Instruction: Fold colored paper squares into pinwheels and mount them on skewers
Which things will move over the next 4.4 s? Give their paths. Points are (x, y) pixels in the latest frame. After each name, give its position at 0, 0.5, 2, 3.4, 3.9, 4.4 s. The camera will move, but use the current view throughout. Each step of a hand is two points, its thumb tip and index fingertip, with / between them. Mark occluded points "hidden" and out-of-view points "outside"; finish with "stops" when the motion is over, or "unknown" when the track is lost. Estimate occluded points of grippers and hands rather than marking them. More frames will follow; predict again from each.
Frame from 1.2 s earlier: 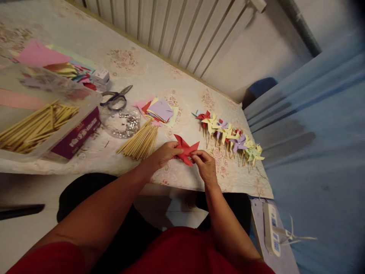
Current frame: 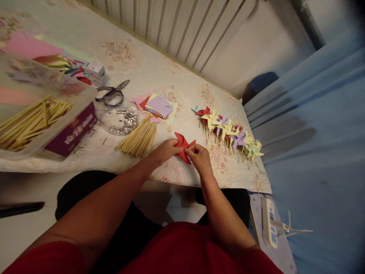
red paper pinwheel: (184, 147) (184, 147) (185, 148) hidden hidden (170, 144)
right hand: (186, 149)/(189, 154) (186, 150)/(190, 154) (185, 150)/(185, 149) (118, 116)/(117, 121) (117, 121)/(115, 121) (122, 106)/(117, 111)

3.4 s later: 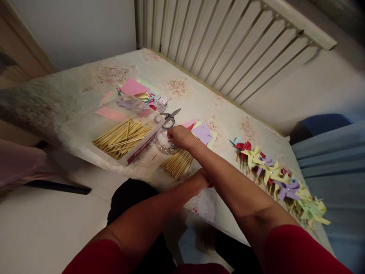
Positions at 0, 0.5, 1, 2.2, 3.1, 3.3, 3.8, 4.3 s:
red paper pinwheel: hidden hidden (211, 174) (221, 170) stops
silver thumbtack: hidden hidden (180, 129) hidden hidden (228, 194) (223, 176) (222, 175)
right hand: (173, 138)/(170, 141) (169, 140)/(166, 140) (182, 133)/(177, 136) (224, 201)/(221, 203) (224, 205)/(222, 207) (231, 196)/(229, 197) (225, 177)/(222, 179) (224, 176)/(221, 177)

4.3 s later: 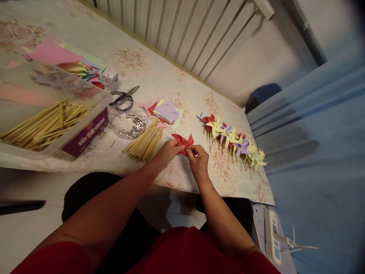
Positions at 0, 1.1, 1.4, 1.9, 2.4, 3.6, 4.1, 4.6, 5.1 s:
red paper pinwheel: (184, 144) (185, 146) (185, 146) (184, 144) (186, 146) (191, 150) (214, 166) stops
right hand: (188, 149)/(186, 151) (188, 149)/(186, 152) (187, 149)/(186, 153) (186, 148)/(189, 146) (185, 148)/(185, 149) (190, 152)/(190, 149) (215, 169)/(215, 167) stops

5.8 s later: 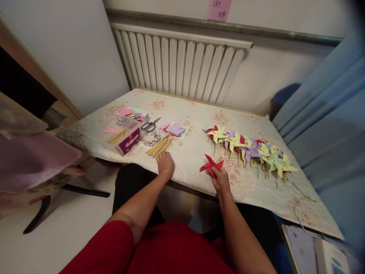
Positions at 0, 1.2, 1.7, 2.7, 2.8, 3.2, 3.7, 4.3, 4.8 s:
bamboo skewer: hidden (183, 163) (184, 165) (184, 167) (184, 167) (185, 166) (184, 168) stops
left hand: (168, 158)/(169, 157) (184, 162)/(184, 162) (190, 159)/(186, 161) (189, 159)/(189, 164) (189, 160)/(189, 164) (190, 160)/(192, 163) (189, 159)/(190, 164) (189, 162)/(192, 158) (189, 163)/(189, 160)

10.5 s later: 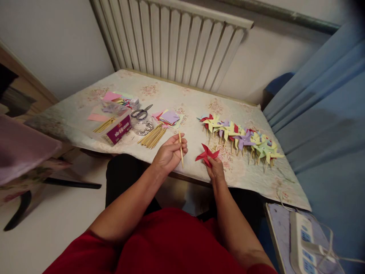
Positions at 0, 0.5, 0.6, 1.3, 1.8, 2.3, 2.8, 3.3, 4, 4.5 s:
bamboo skewer: (181, 149) (180, 140) (180, 140) (180, 140) (180, 140) (178, 140) (178, 141) (177, 141) (182, 151) (182, 154)
left hand: (185, 146)/(183, 136) (183, 136)/(180, 128) (183, 136)/(180, 129) (182, 135)/(179, 131) (182, 135)/(178, 132) (181, 135)/(177, 132) (180, 135)/(176, 132) (179, 136)/(174, 133) (188, 145)/(183, 145) (188, 146)/(186, 143)

